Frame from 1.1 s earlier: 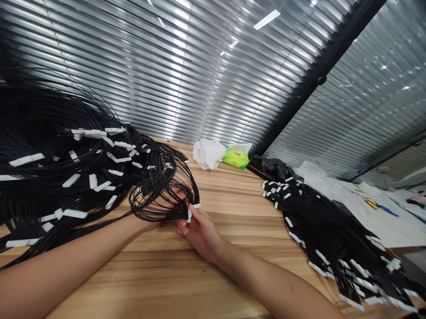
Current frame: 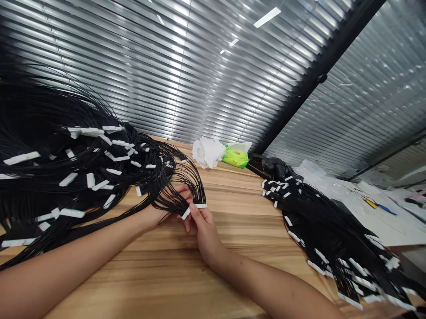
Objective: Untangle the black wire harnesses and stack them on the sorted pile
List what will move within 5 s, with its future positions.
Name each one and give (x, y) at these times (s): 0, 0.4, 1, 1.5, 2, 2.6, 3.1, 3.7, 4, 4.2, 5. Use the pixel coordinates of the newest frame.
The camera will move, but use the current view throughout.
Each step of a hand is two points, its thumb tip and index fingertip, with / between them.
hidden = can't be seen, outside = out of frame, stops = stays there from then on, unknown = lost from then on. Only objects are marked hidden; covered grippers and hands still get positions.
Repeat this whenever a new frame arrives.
black wire harness with white connectors: (177, 184) (184, 182) (181, 187) (180, 187) (186, 185) (203, 178) (196, 176) stops
left hand: (196, 194)/(191, 196) (198, 202)/(194, 203) (193, 214)/(186, 227) (195, 211)/(192, 225) (198, 214)/(196, 217) (196, 216)/(202, 208) (178, 174)/(178, 177) (170, 170)/(168, 165) (180, 181)/(180, 181) (191, 193)/(193, 195) (192, 194)/(191, 196)
right hand: (190, 201)/(186, 218) (194, 199)/(184, 211) (192, 209)/(176, 211) (192, 209)/(175, 212) (195, 209)/(180, 216) (207, 203)/(196, 204) (204, 195)/(196, 201) (201, 194)/(196, 197) (202, 194)/(196, 197) (204, 194)/(199, 199) (203, 191)/(197, 195)

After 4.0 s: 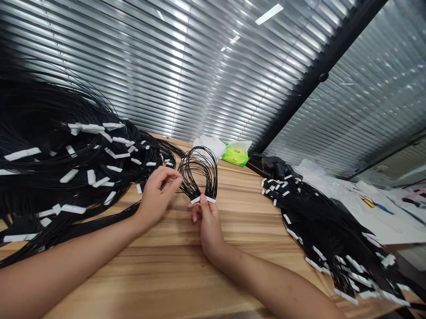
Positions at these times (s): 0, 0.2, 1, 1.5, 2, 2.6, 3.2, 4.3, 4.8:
black wire harness with white connectors: (198, 174) (200, 174) (197, 174) (197, 177) (195, 174) (192, 176) (197, 174) (167, 188) (174, 183)
left hand: (180, 178)/(181, 179) (191, 190)/(193, 192) (192, 191)/(191, 194) (191, 190)/(183, 198) (185, 191)/(188, 197) (173, 178)/(170, 183) (179, 182)/(161, 187) unknown
right hand: (203, 192)/(196, 194) (204, 192)/(199, 196) (203, 189)/(197, 193) (202, 190)/(196, 196) (204, 190)/(202, 198) (199, 194)/(194, 204) (204, 190)/(199, 200) (191, 203)/(179, 210) (194, 200)/(186, 205)

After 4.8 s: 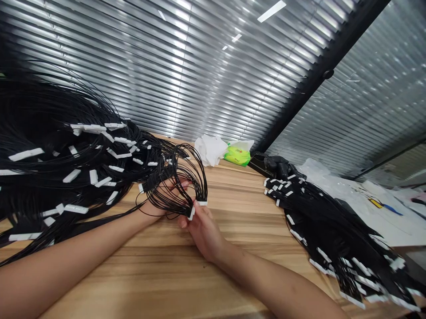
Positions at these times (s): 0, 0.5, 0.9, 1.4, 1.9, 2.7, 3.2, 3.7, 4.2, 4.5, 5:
black wire harness with white connectors: (176, 183) (175, 184) (176, 187) (203, 175) (192, 182) (195, 178) (190, 178) (190, 179) (193, 176) (186, 178) (180, 181)
left hand: (189, 184)/(189, 180) (194, 192)/(192, 199) (196, 200)/(200, 201) (195, 205)/(207, 193) (193, 228)/(204, 191) (191, 215)/(203, 198) (195, 214)/(202, 190) (200, 216)/(201, 182) (200, 211)/(197, 189) (199, 217)/(201, 192) (201, 219)/(197, 207)
right hand: (195, 201)/(188, 206) (192, 202)/(184, 211) (190, 206)/(183, 212) (208, 197)/(195, 210) (203, 204)/(192, 212) (199, 203)/(187, 209) (202, 198)/(193, 200) (201, 199)/(193, 198) (203, 196)/(193, 201) (199, 198)/(187, 203) (197, 199)/(185, 203)

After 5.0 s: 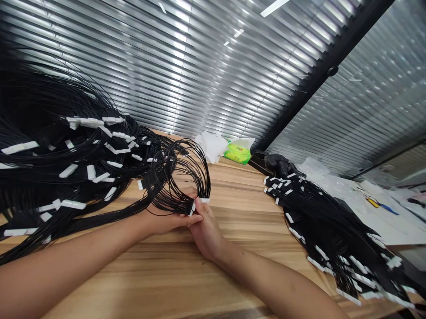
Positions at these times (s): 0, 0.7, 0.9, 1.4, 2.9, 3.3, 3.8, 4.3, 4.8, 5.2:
black wire harness with white connectors: (179, 178) (182, 176) (185, 175) (182, 179) (164, 191) (153, 203) (150, 204) (152, 203) (203, 172) (203, 171)
left hand: (200, 216)/(197, 204) (199, 212)/(200, 182) (199, 210)/(201, 184) (188, 214)/(195, 188) (195, 199)/(190, 205) (192, 203)/(176, 217) (193, 204)/(183, 215) (192, 205)/(181, 213) (200, 195)/(202, 185) (203, 204)/(203, 190)
right hand: (197, 196)/(184, 200) (196, 194)/(188, 196) (197, 193)/(189, 192) (196, 195)/(188, 198) (187, 206)/(178, 213) (183, 211)/(173, 221) (182, 213)/(171, 223) (183, 213)/(173, 224) (211, 188)/(204, 191) (211, 189)/(204, 190)

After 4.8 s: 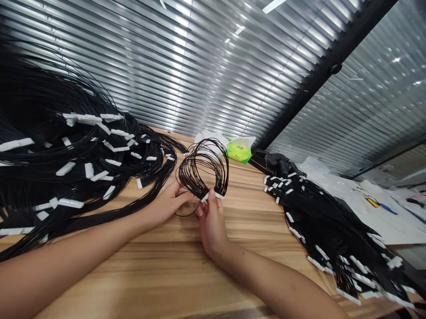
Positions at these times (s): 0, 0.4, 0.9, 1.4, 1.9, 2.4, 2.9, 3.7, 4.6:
black wire harness with white connectors: (203, 171) (203, 170) (195, 172) (194, 172) (193, 173) (193, 174) (197, 174) (200, 173) (201, 173)
left hand: (200, 194)/(202, 184) (203, 203)/(204, 189) (200, 206)/(204, 189) (198, 206)/(202, 188) (198, 206)/(202, 190) (201, 211)/(203, 191) (192, 194)/(198, 192) stops
right hand: (211, 187)/(204, 190) (211, 188)/(204, 188) (207, 189)/(199, 191) (206, 189)/(195, 191) (205, 189)/(195, 189) (205, 189)/(199, 194) (207, 188)/(201, 199) (207, 188)/(201, 196) (206, 187)/(202, 194)

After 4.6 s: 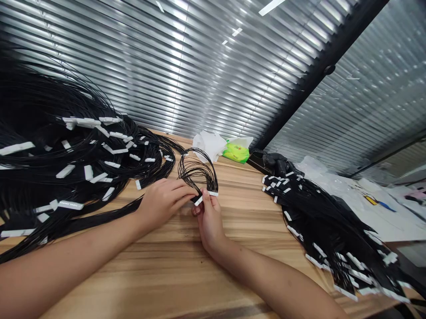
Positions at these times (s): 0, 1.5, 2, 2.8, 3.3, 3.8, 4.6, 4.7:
black wire harness with white connectors: (198, 174) (198, 178) (195, 180) (195, 180) (194, 178) (189, 180) (199, 181) (199, 181)
left hand: (192, 194)/(195, 194) (194, 196)/(193, 197) (192, 196)/(187, 201) (192, 197)/(187, 202) (189, 191)/(180, 194) (187, 191)/(181, 193) (177, 175)/(175, 184) (179, 179)/(178, 183)
right hand: (204, 187)/(200, 194) (202, 188)/(199, 194) (199, 189)/(193, 191) (200, 190)/(193, 188) (200, 189)/(193, 189) (193, 189)/(183, 199) (204, 199)/(195, 206) (204, 202)/(194, 204)

